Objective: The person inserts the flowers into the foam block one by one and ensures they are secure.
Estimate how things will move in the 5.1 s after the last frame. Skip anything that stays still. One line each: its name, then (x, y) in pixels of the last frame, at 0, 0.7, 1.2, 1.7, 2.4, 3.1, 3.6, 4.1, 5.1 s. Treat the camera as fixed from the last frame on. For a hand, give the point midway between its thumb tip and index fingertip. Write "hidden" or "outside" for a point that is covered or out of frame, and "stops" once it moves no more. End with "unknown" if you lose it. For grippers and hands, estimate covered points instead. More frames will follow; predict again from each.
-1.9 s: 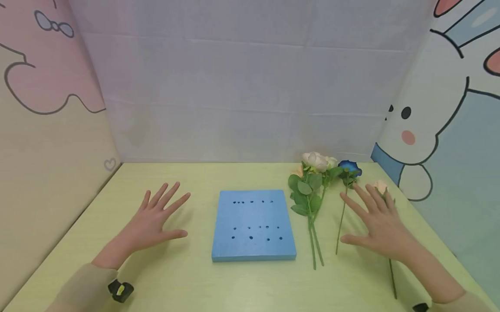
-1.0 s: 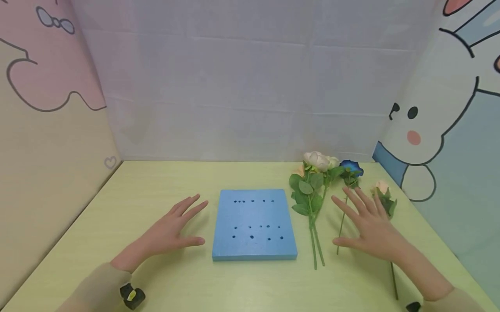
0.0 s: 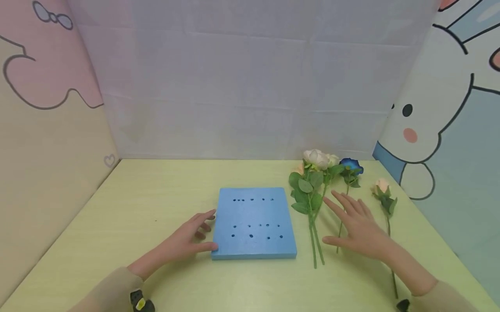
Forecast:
pale pink rose: (310, 191) (310, 191) (310, 191) (310, 190) (310, 190) (314, 183) (315, 172) (310, 160) (291, 133)
right hand: (321, 218) (316, 217) (314, 218) (310, 221) (310, 220) (313, 219) (314, 212) (308, 208) (288, 183)

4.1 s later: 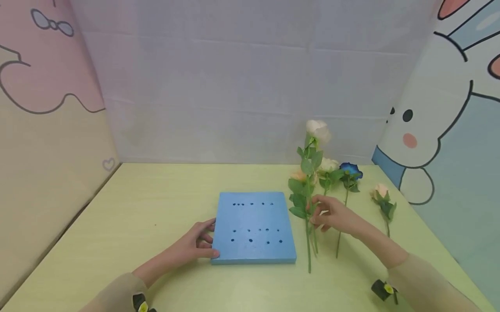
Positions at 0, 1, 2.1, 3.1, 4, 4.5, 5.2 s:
pale pink rose: (310, 167) (291, 140) (261, 126) (247, 132) (238, 135) (237, 135) (234, 137)
right hand: (309, 215) (288, 190) (248, 174) (236, 178) (233, 186) stops

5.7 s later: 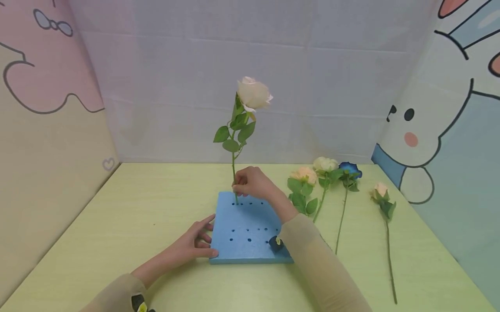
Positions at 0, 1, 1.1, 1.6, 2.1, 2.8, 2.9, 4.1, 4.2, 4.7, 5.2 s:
right hand: (233, 191) (233, 194) (233, 194) (233, 194) (231, 188) (248, 171) (252, 169) (296, 181) (299, 183) (306, 197) (303, 209)

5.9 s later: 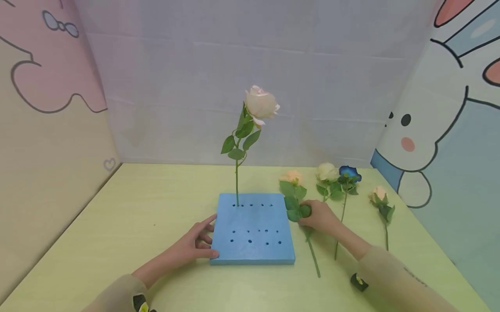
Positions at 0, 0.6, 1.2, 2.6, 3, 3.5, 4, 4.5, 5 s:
peach-orange rose: (300, 213) (300, 213) (300, 213) (302, 175) (299, 159) (290, 143) (283, 142) (279, 146) (286, 147)
right hand: (298, 214) (298, 213) (297, 212) (296, 197) (290, 182) (281, 168) (275, 169) (271, 175) (273, 186)

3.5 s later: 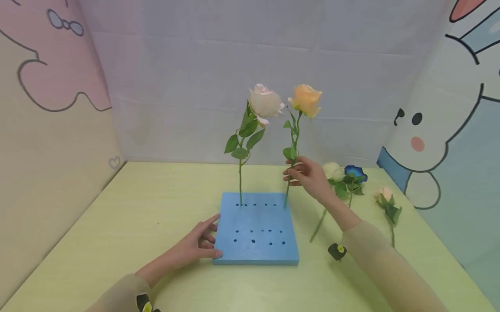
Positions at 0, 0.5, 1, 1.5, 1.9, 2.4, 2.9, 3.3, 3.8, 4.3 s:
peach-orange rose: (295, 142) (288, 141) (283, 145) (290, 147) (290, 149) stops
right hand: (285, 167) (279, 168) (275, 175) (277, 186) (276, 187) (276, 189) (275, 189) (275, 190) (273, 189) (276, 186)

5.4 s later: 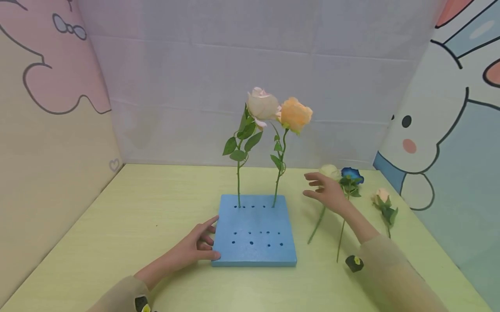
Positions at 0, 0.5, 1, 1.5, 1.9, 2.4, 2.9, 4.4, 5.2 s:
cream-white rose: (329, 176) (329, 176) (326, 202) (319, 203) (313, 211) stops
right hand: (303, 184) (315, 195) (319, 205) (312, 209) (307, 217) (309, 221) (308, 224) (312, 218) (312, 223)

